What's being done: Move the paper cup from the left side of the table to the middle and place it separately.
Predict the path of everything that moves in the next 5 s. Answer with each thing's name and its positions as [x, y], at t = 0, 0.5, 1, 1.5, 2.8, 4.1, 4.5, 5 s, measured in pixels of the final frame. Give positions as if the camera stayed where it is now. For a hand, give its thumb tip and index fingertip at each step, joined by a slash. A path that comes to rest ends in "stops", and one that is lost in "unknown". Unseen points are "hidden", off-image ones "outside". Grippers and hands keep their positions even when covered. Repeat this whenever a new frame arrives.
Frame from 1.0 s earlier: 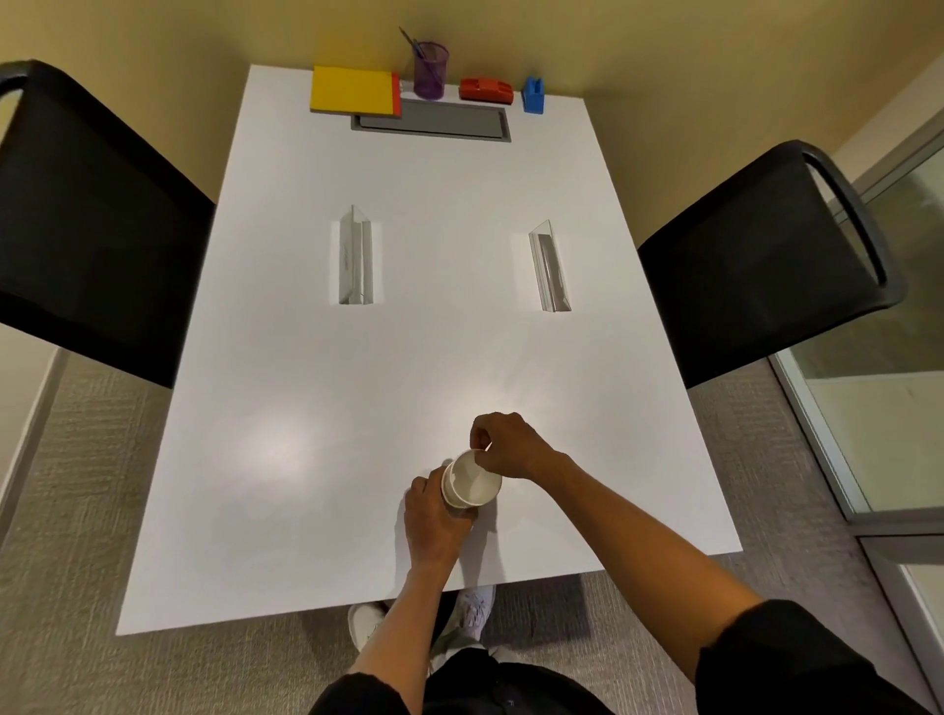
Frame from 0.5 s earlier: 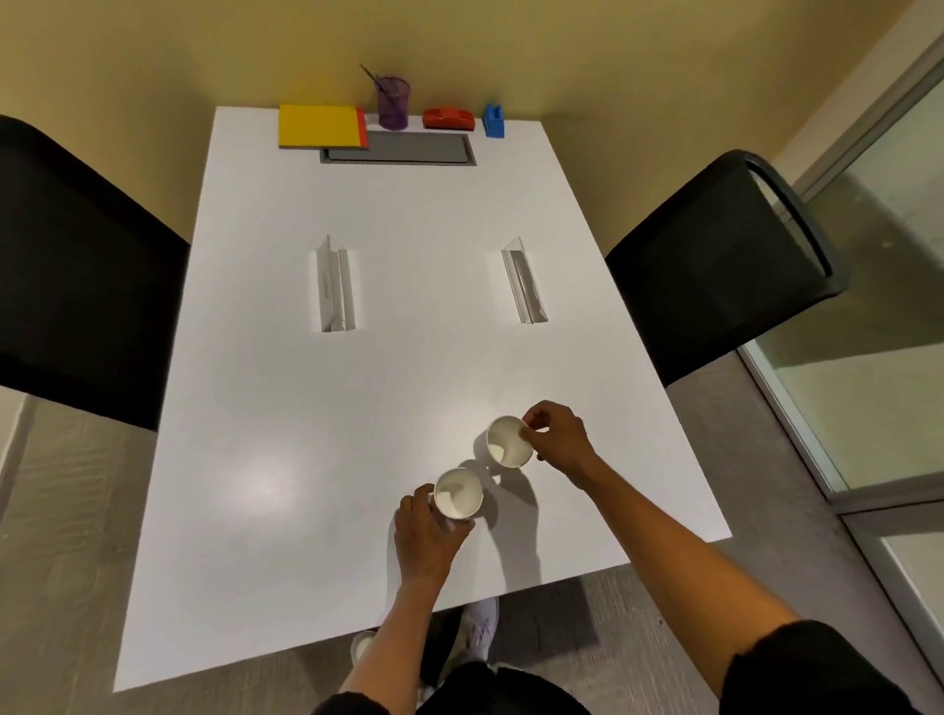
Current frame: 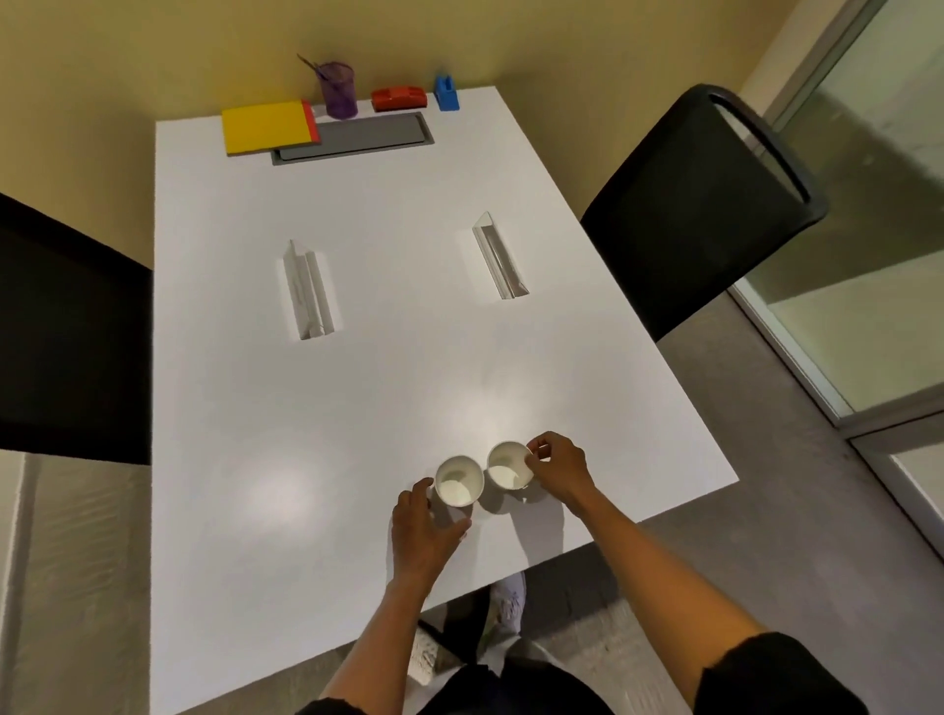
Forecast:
white paper cup: [510, 467] [514, 469] [510, 472] [515, 448] [539, 308] stops
left hand: [473, 525]/[437, 488] [424, 511]/[400, 475] [403, 502]/[381, 462] [414, 457]/[387, 425] [484, 338]/[449, 320] [459, 403]/[412, 379] [432, 481]/[378, 448] [389, 576]/[333, 537]
right hand: [531, 458]/[530, 453] [537, 503]/[540, 460] [501, 512]/[522, 463] [499, 473]/[518, 436] [528, 321]/[547, 303] [526, 413]/[545, 372] [497, 491]/[511, 435] [458, 523]/[478, 465]

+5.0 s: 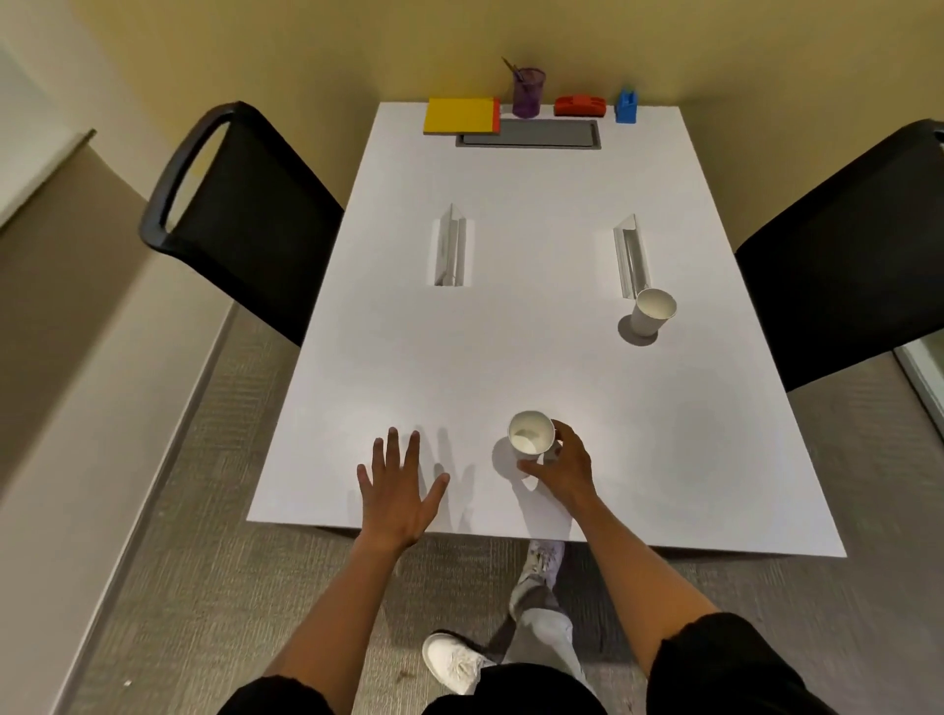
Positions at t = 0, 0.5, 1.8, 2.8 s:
white paper cup: [531, 436] [529, 438] [449, 302] [440, 290]
left hand: [445, 474]/[410, 432] [433, 470]/[402, 428] [379, 329]/[358, 311] [385, 328]/[361, 313]
right hand: [515, 468]/[548, 428] [507, 467]/[539, 432] [434, 323]/[458, 301] [425, 312]/[448, 290]

